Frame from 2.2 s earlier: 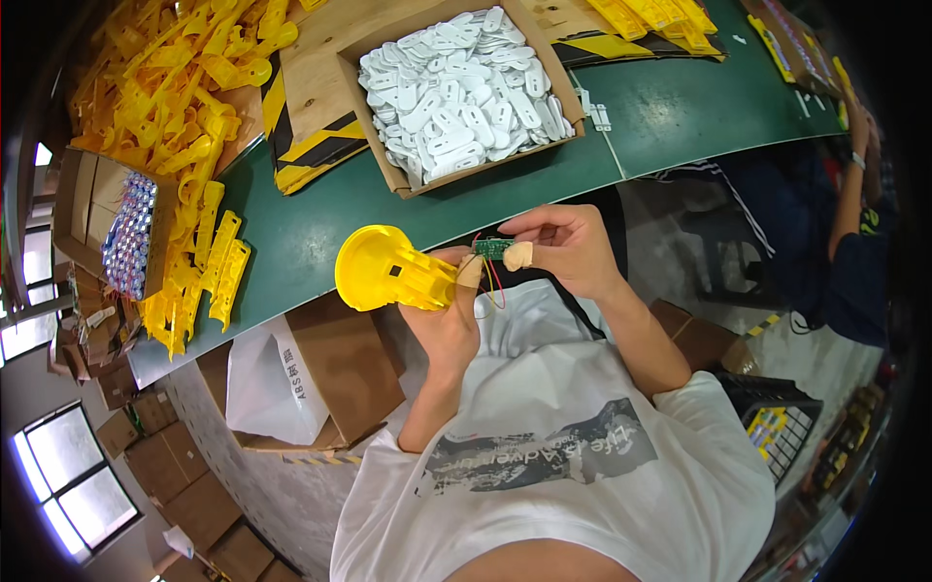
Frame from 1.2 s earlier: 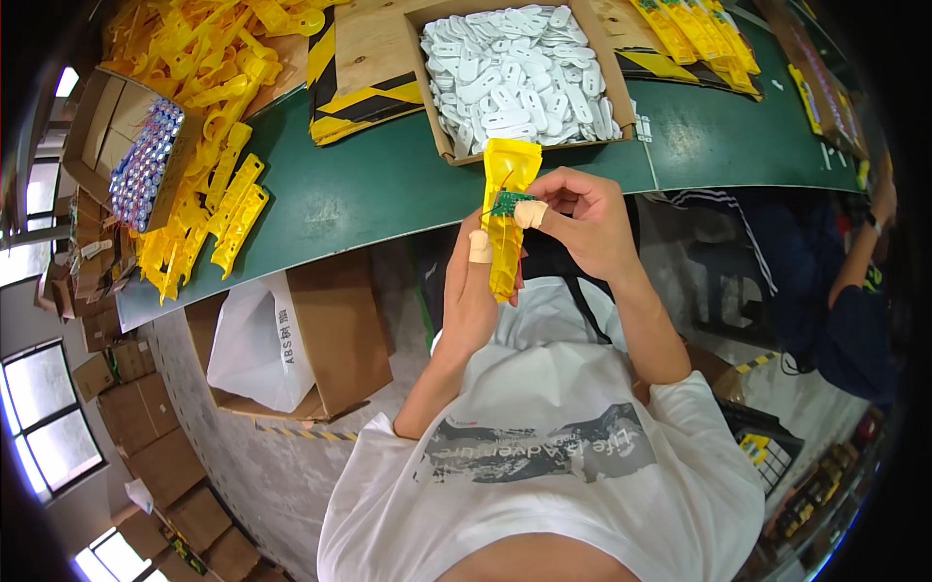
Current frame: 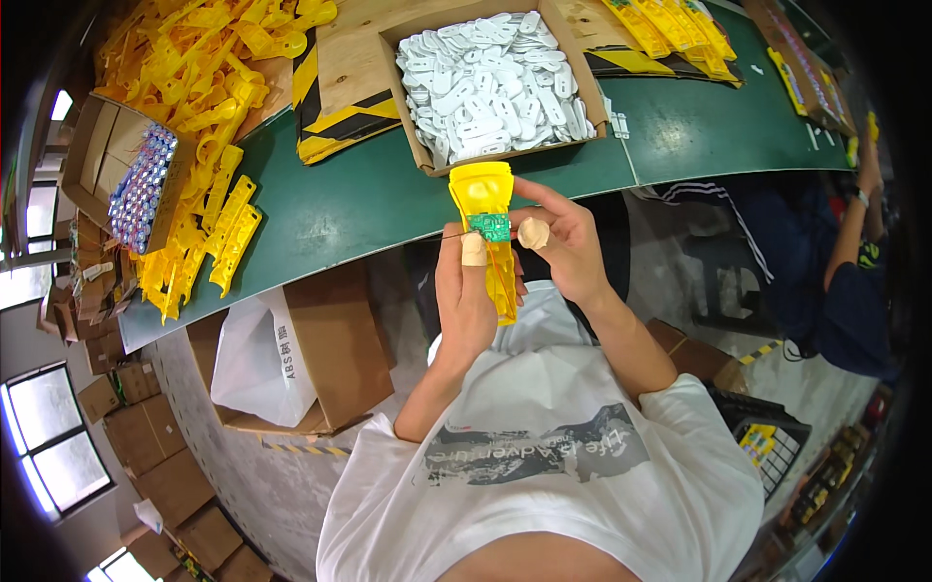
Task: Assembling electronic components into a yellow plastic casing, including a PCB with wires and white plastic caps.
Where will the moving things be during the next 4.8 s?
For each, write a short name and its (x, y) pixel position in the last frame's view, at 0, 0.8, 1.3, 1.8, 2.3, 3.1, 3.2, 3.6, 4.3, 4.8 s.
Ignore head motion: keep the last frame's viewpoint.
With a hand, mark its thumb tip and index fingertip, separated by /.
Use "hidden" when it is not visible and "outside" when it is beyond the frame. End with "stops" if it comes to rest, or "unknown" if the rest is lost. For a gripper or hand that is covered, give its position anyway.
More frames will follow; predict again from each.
yellow plastic casing: (491, 240) (488, 226) (480, 237) (434, 242) (439, 216) (458, 218) (463, 218) (467, 204) (466, 195) (476, 195)
green circuit board with wires: (489, 227) (488, 210) (477, 226) (430, 226) (441, 206) (463, 215) (468, 213) (474, 204) (470, 191) (478, 193)
white plastic cap: hidden hidden hidden hidden (498, 185) (481, 209) (488, 208) (492, 202) (488, 186) (496, 187)
left hand: (473, 232)/(496, 232) (469, 221)/(494, 222) (458, 230)/(485, 225) (430, 237)/(409, 201) (438, 221)/(423, 175) (461, 227)/(458, 192) (462, 229)/(458, 194) (470, 214)/(467, 192) (465, 195)/(464, 177) (480, 192)/(479, 179)
right hand: (512, 235)/(507, 180) (508, 217)/(496, 190) (515, 225)/(503, 207) (552, 61)/(553, 51) (513, 188)/(505, 162) (495, 228)/(481, 185) (495, 232)/(479, 187) (499, 239)/(487, 180) (495, 219)/(487, 165) (507, 215)/(501, 168)

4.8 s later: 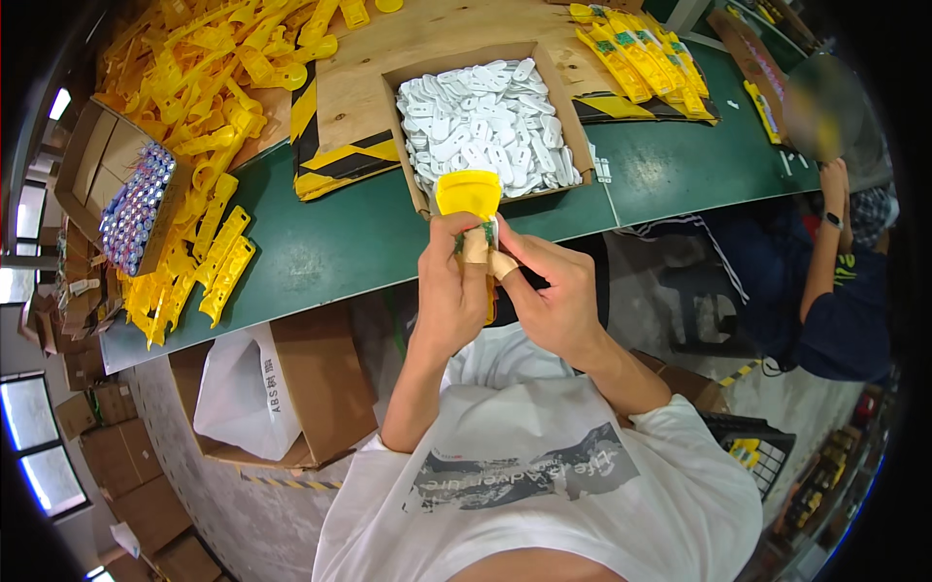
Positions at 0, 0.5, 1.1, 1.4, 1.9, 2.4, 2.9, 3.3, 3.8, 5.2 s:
yellow plastic casing: (473, 240) (474, 246) (500, 233) (595, 206) (676, 51) (658, 44) stops
green circuit board with wires: (473, 237) (477, 241) (499, 227) (592, 200) (672, 48) (657, 38) stops
white plastic cap: (492, 233) (498, 237) (520, 225) hidden hidden hidden hidden hidden hidden hidden
bunch of wired circuit boards with white modules: hidden hidden hidden hidden hidden hidden hidden hidden (64, 256) (108, 99)
left hand: (476, 236)/(475, 224) (484, 248)/(478, 235) (500, 232)/(503, 213) (596, 220)/(560, 156) (462, 331)/(460, 305) (201, 231)/(191, 227) (84, 273)/(81, 274) (66, 255)/(70, 264) (73, 281)/(74, 288) unknown
right hand: (501, 259)/(498, 215) (505, 265)/(499, 224) (537, 271)/(530, 223) (593, 252)/(601, 179) (676, 59)/(686, 52) (678, 114)/(678, 110) (668, 146)/(667, 143) (659, 134)/(658, 151) (662, 138)/(660, 155) (675, 152)/(668, 155)

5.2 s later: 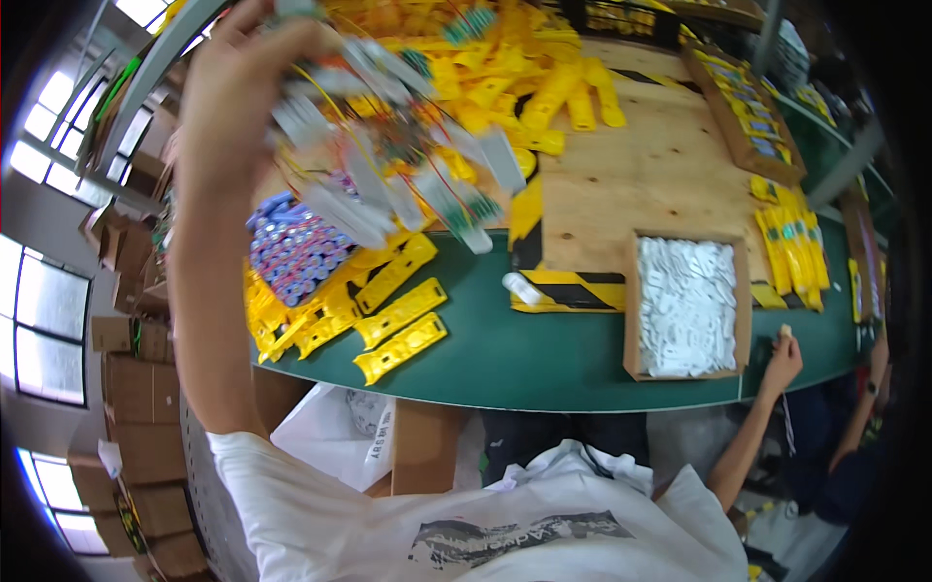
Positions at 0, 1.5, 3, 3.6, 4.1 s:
bunch of wired circuit boards with white modules: (390, 131) (569, 293) stops
wired circuit board with white module: hidden hidden hidden (161, 225) (95, 221)
left hand: (315, 34)/(322, 2) (482, 440)/(483, 434) (393, 443)/(399, 438) (159, 239)/(154, 232) (101, 211)/(96, 222)
right hand: (787, 333)/(781, 331) (525, 447)/(519, 449) (508, 391)/(503, 398) (508, 432)/(501, 429) (517, 411)/(515, 411)

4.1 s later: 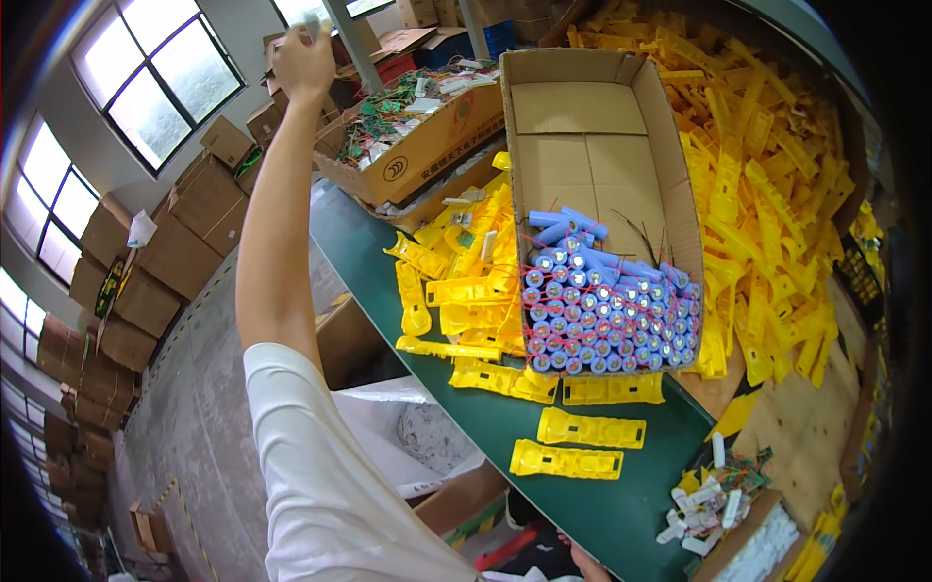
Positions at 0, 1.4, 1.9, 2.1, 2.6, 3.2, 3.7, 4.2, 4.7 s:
wired circuit board with white module: (309, 29) (675, 425) stops
small white plastic piece: hidden hidden (375, 297) (375, 297) (375, 297) (375, 297) (377, 301) (369, 308) (342, 311)
left hand: (331, 23)/(312, 30) (543, 545)/(535, 537) outside outside (271, 581)/outside (224, 368)/(219, 357) (234, 365)/(228, 358) (216, 386)/(214, 382) (212, 393)/(213, 395)
right hand: (561, 532)/(557, 528) (557, 558)/(553, 549) (501, 540)/(508, 544) (464, 514)/(469, 518) (275, 456)/(281, 456) (364, 307)/(371, 315) (377, 304)/(381, 303) (370, 311)/(374, 311) (340, 315)/(337, 319)

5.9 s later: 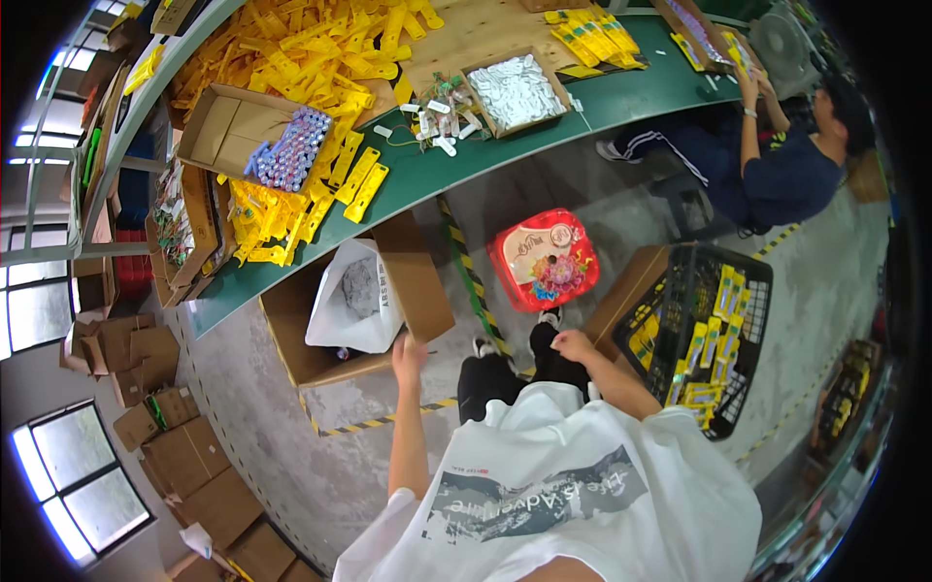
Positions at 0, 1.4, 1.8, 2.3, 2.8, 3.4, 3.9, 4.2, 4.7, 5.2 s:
wired circuit board with white module: hidden hidden hidden (391, 76) (475, 84) (573, 124) (567, 127) (538, 157) (529, 125) (549, 107)
yellow plastic casing: (366, 192) (366, 192) (366, 192) (366, 192) (366, 192) (366, 192) (370, 183) (373, 177) (491, 145) (492, 117)
red plastic stool: (545, 260) (539, 235) hidden hidden hidden hidden hidden hidden hidden hidden
left hand: (412, 336)/(416, 334) (421, 116)/(415, 110) (403, 109)/(395, 115) (388, 77)/(383, 68) (469, 81)/(458, 75) (452, 167)/(440, 153) (384, 181)/(365, 173) (383, 177)/(375, 162) (503, 141)/(491, 118) (512, 111)/(517, 94)
right hand: (553, 344)/(555, 342) (520, 213)/(517, 211) (546, 219)/(546, 219) (496, 195)/(495, 189) (521, 191)/(514, 190) (576, 126)/(567, 125) (574, 114)/(550, 125) (548, 143)/(536, 145) (547, 130)/(551, 123) (537, 109)/(535, 103)

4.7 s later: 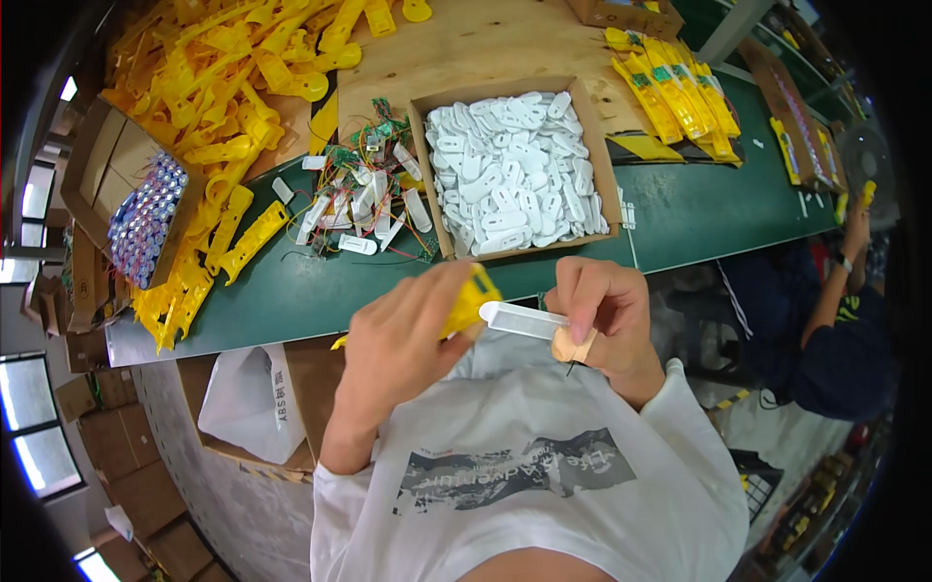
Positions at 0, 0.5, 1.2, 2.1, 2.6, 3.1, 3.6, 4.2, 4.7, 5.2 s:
wired circuit board with white module: (524, 320) (592, 270) (549, 217) (556, 237) (496, 215) (437, 233) (461, 240) (510, 286) (530, 248) (491, 284)
yellow plastic casing: (437, 310) (451, 252) (444, 237) (454, 240) (445, 236) (394, 274) (386, 259) (434, 294) (462, 266) (418, 309)
left hand: (465, 307)/(446, 256) (501, 245)/(524, 208) (492, 228)/(505, 183) (504, 244)/(514, 190) (484, 235)/(462, 181) (431, 253)/(395, 208) (427, 248)/(432, 208) (482, 300)/(492, 256) (514, 310)/(533, 290) (477, 311)/(459, 259)
right hand: (562, 347)/(581, 332) (562, 265)/(560, 253) (547, 238)/(555, 201) (537, 241)/(535, 217) (517, 248)/(500, 218) (479, 249)/(453, 223) (486, 266)/(474, 228) (526, 302)/(521, 239) (546, 270)/(540, 236) (519, 309)/(515, 274)

